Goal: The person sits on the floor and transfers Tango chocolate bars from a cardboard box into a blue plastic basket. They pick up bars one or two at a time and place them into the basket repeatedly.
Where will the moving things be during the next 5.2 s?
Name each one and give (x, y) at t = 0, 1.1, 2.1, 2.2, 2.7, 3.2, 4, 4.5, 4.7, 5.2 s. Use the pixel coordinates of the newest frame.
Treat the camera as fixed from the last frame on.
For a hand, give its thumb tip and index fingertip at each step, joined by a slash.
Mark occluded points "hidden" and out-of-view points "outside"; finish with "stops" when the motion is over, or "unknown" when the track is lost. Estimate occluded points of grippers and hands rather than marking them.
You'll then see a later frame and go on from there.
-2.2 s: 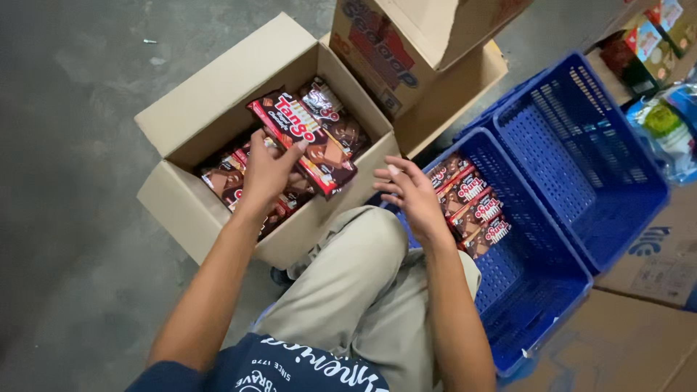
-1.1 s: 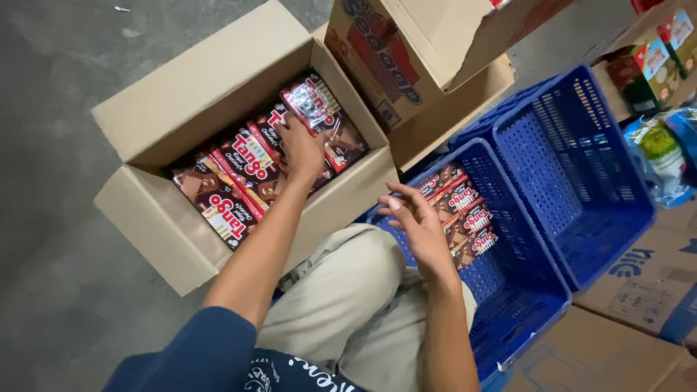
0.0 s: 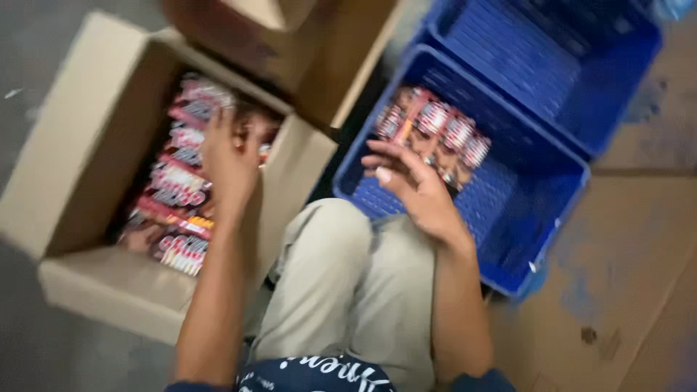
Tango chocolate wafer pack: (450, 145) (450, 140) (364, 136) (335, 162) (197, 184) (196, 168) (189, 167) (200, 161) (201, 160) (197, 151)
left hand: (260, 131)/(232, 111) (277, 157)/(254, 123) (274, 179)/(260, 150) (280, 195)/(265, 161) (212, 196)/(172, 183) (223, 182)/(184, 178) (237, 193)/(155, 154) (244, 179)/(186, 144) (245, 181)/(187, 144) (274, 162)/(249, 123)
right hand: (375, 179)/(370, 149) (442, 148)/(454, 167) (385, 167)/(384, 169) (359, 182)/(359, 189) (311, 175)/(304, 165) (337, 176)/(328, 162) (326, 182)/(323, 162) (318, 190)/(316, 170) (315, 195)/(312, 172) (449, 147)/(443, 137)

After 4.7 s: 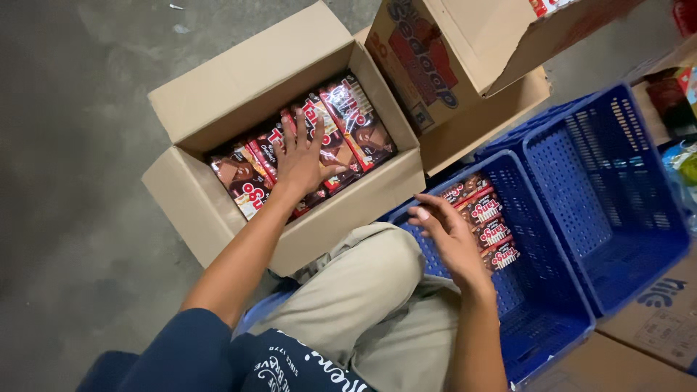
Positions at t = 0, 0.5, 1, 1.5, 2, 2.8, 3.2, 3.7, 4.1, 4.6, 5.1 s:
Tango chocolate wafer pack: (481, 210) (481, 210) (481, 210) (485, 212) (491, 214) (387, 191) (287, 168) (292, 161) stops
left hand: (345, 176)/(321, 124) (396, 175)/(398, 138) (377, 189)/(381, 149) (370, 186)/(372, 149) (400, 193)/(403, 151) (394, 219)/(360, 143) (300, 179)/(247, 142) (303, 176)/(253, 138) (309, 181)/(256, 150) (309, 216)/(277, 147) (313, 211)/(292, 142)
right hand: (419, 217)/(417, 199) (520, 240)/(515, 230) (470, 236)/(473, 239) (463, 215)/(483, 233) (473, 221)/(478, 220) (387, 222)/(398, 185) (406, 209)/(401, 185) (412, 214)/(405, 191) stops

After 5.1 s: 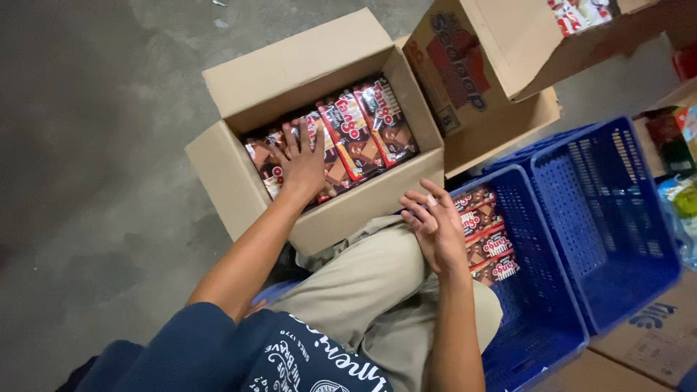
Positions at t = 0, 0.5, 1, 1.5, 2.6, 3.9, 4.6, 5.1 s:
Tango chocolate wafer pack: (472, 199) (472, 199) (472, 199) (482, 201) (498, 205) (464, 165) (294, 157) (272, 164)
left hand: (331, 202)/(319, 134) (349, 176)/(335, 133) (390, 196)/(404, 160) (332, 190)/(336, 155) (399, 196)/(416, 169) (461, 155)/(464, 124) (271, 163)/(258, 139) (249, 172)/(236, 150)
right hand: (431, 204)/(425, 187) (451, 222)/(445, 203) (492, 251)/(487, 245) (462, 202)/(469, 212) (492, 212)/(495, 214) (463, 180)/(492, 160) (297, 191)/(308, 159) (289, 180)/(282, 162)

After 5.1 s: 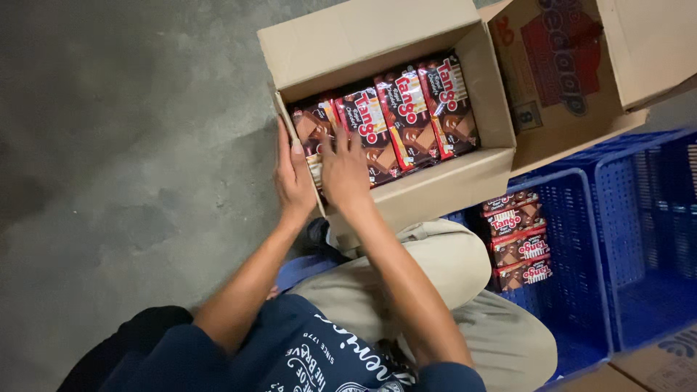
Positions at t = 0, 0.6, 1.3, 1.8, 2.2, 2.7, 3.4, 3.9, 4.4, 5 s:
Tango chocolate wafer pack: (316, 144) (320, 155) (327, 159) (323, 143) stops
Tango chocolate wafer pack: (511, 201) (511, 201) (511, 201) (511, 201) (511, 201) (514, 195) (504, 202) (546, 215) (596, 236) (482, 156)
left hand: (295, 153)/(281, 126) (299, 162)/(283, 134) (303, 158)/(285, 131) (463, 209)/(489, 188) (520, 230)/(522, 215) (492, 224)/(493, 197) (489, 215)/(475, 204) (538, 225)/(523, 218) (548, 244)/(571, 217) (497, 205)/(496, 123)
right hand: (331, 163)/(326, 141) (331, 213)/(311, 131) (339, 198)/(319, 159) (534, 265)/(544, 250) (472, 322)/(474, 319) (456, 324)/(458, 315) (459, 325)/(460, 315) (469, 316)/(468, 310) (575, 272)/(561, 250) (502, 181)/(494, 165)

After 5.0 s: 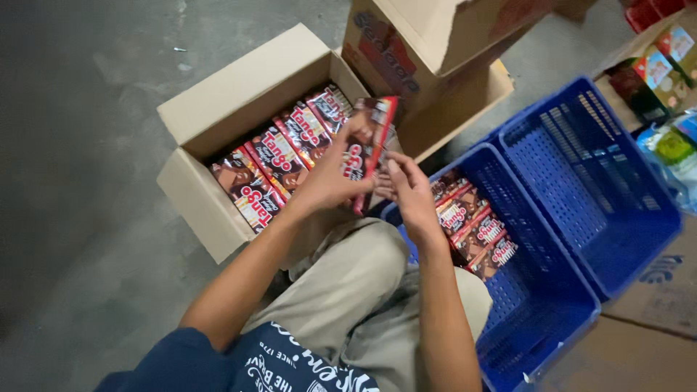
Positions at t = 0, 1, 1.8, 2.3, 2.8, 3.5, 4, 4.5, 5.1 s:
Tango chocolate wafer pack: (367, 152) (345, 119) (342, 123) (348, 127) stops
Tango chocolate wafer pack: (460, 207) (460, 207) (460, 207) (460, 207) (460, 207) (460, 205) (466, 210) (418, 190) (298, 159)
left hand: (384, 186)/(362, 122) (354, 136)/(321, 106) (340, 133)/(294, 102) (384, 157)/(378, 115) (386, 177)/(398, 140) (380, 175)/(385, 145) (384, 180)/(389, 151) (414, 198)/(398, 163) (299, 155)/(263, 130)
right hand: (392, 168)/(387, 158) (391, 192)/(397, 177) (385, 202)/(390, 183) (473, 220)/(477, 202) (467, 231)/(474, 235) (455, 205)/(455, 215) (472, 214)/(469, 217) (422, 213)/(420, 201) (432, 214)/(432, 201)

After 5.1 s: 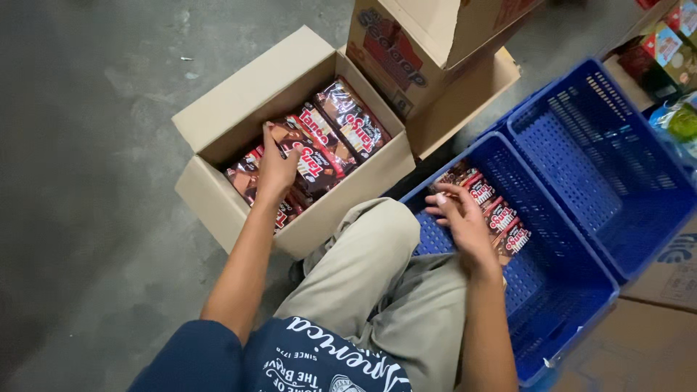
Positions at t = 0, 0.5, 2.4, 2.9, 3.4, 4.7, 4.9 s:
Tango chocolate wafer pack: (303, 156) (317, 139) hidden hidden (317, 138) stops
Tango chocolate wafer pack: (511, 242) (511, 242) (516, 257) (504, 252) (508, 257) (343, 182) (284, 176)
left hand: (303, 151)/(266, 129) (326, 153)/(284, 126) (333, 154)/(324, 150) unknown
right hand: (441, 202)/(440, 189) (432, 213)/(434, 197) (501, 266)/(507, 266) (493, 259)/(500, 272) (507, 256)/(508, 265) (403, 228)/(405, 202) (418, 223)/(415, 209)

